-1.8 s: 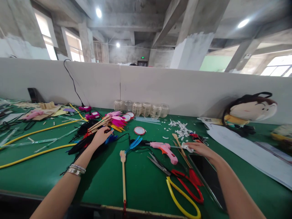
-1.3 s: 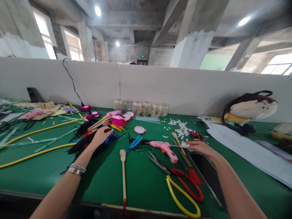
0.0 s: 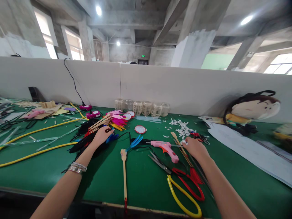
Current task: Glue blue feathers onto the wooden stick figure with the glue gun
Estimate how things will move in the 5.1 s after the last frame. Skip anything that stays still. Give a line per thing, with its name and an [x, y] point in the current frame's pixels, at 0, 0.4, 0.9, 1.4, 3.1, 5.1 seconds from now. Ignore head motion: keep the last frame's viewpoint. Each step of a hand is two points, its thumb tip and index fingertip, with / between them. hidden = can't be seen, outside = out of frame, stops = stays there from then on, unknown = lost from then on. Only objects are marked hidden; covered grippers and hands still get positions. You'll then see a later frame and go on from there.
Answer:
left hand: [115, 129]/[113, 133] [115, 130]/[113, 133] [115, 130]/[114, 133] [112, 123]/[113, 126] [113, 123]/[112, 126] [118, 129]/[117, 131]
right hand: [183, 142]/[186, 143] [184, 141]/[186, 143] [186, 141]/[183, 143] [186, 140]/[185, 142] [187, 134]/[187, 133] [194, 129]/[188, 130]

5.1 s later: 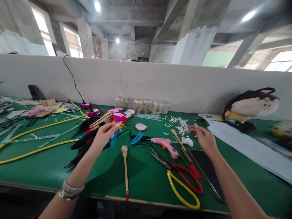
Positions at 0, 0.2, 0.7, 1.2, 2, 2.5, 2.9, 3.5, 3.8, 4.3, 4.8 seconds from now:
single blue feather: [115, 136] [130, 154] [137, 165] [129, 162] [129, 167] [129, 168] [131, 168] [128, 168] [136, 158] [146, 154] [146, 152]
left hand: [119, 125]/[118, 128] [132, 145]/[130, 150] [130, 152]/[132, 156] [123, 151]/[123, 154] [124, 151]/[124, 155] [125, 151]/[124, 155] [126, 153]/[125, 157] [127, 149]/[125, 156] [128, 146]/[128, 148] [135, 167]/[144, 176] [140, 170]/[142, 177]
right hand: [194, 125]/[188, 127] [187, 127]/[187, 132] [135, 168]/[139, 176] [186, 133]/[186, 132] [183, 140]/[186, 141] [185, 136]/[186, 139] [195, 128]/[193, 137] [128, 183]/[131, 185] [133, 168]/[137, 179] [140, 165]/[142, 171] [142, 161]/[143, 166]

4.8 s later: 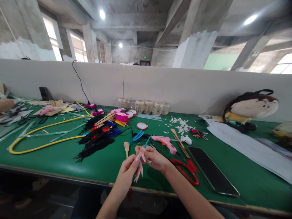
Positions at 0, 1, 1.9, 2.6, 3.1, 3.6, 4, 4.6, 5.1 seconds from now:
wooden stick figure with blue feathers and red tassel: [127, 155] [127, 155] [127, 155] [127, 155] [127, 155] [127, 155] [127, 155] [127, 155] [124, 148]
single blue feather: [146, 144] [153, 135] [150, 135] [149, 136] [153, 134] [146, 144] [142, 149] [140, 147] [142, 150]
left hand: [141, 158]/[142, 165] [144, 162]/[144, 169] [142, 152]/[145, 151] [132, 149]/[134, 153] [114, 151]/[116, 158] [109, 169]/[109, 173] [115, 170]/[111, 180] [126, 163]/[124, 162] [125, 154]/[124, 145]
right hand: [142, 152]/[143, 157] [150, 139]/[151, 146] [143, 137]/[140, 139] [144, 136]/[141, 138] [146, 135]/[145, 136] [144, 149]/[151, 159] [146, 152]/[149, 152] [141, 150]/[144, 151] [162, 143]/[170, 137]

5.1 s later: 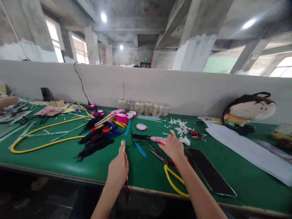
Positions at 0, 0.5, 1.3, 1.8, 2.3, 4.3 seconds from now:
wooden stick figure with blue feathers and red tassel: [123, 148] [124, 149] [128, 150] stops
pink glue gun: [161, 141] [166, 136] [167, 132] [155, 137] [154, 137] [169, 139]
left hand: [124, 155]/[124, 145] [123, 154]/[120, 144] [134, 155]/[131, 150] [135, 159]/[129, 153] [134, 159]/[129, 153] [134, 157]/[130, 153]
right hand: [161, 143]/[169, 138] [164, 139]/[166, 139] [163, 139]/[171, 137] [156, 142]/[161, 139] [156, 142]/[160, 139] [165, 141]/[168, 139]

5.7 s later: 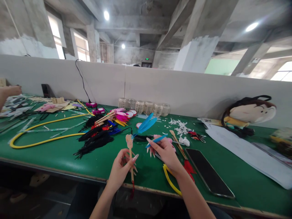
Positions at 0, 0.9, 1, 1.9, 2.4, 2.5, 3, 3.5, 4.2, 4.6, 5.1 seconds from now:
wooden stick figure with blue feathers and red tassel: [130, 151] [134, 153] [133, 153] [135, 154] [135, 155] stops
single blue feather: [156, 141] [161, 139] [161, 140] [160, 141] [163, 143] [163, 143] [164, 145] [167, 147] stops
left hand: [135, 157]/[132, 154] [138, 161]/[134, 155] [138, 161]/[134, 155] [138, 162]/[136, 156] [139, 164]/[136, 157] [139, 165]/[136, 157] stops
right hand: [149, 142]/[150, 143] [151, 138]/[150, 141] [150, 137]/[150, 141] [145, 141]/[145, 147] [144, 142]/[145, 150] [145, 142]/[146, 150] [145, 142]/[144, 147] [146, 142]/[144, 147] [144, 144]/[146, 153] [143, 144]/[145, 153] [146, 143]/[144, 146]

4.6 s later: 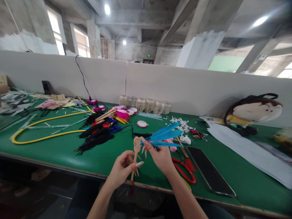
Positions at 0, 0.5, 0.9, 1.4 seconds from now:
right hand: [144, 142]/[146, 150] [147, 140]/[145, 143] [147, 140]/[142, 139] [147, 140]/[148, 150]

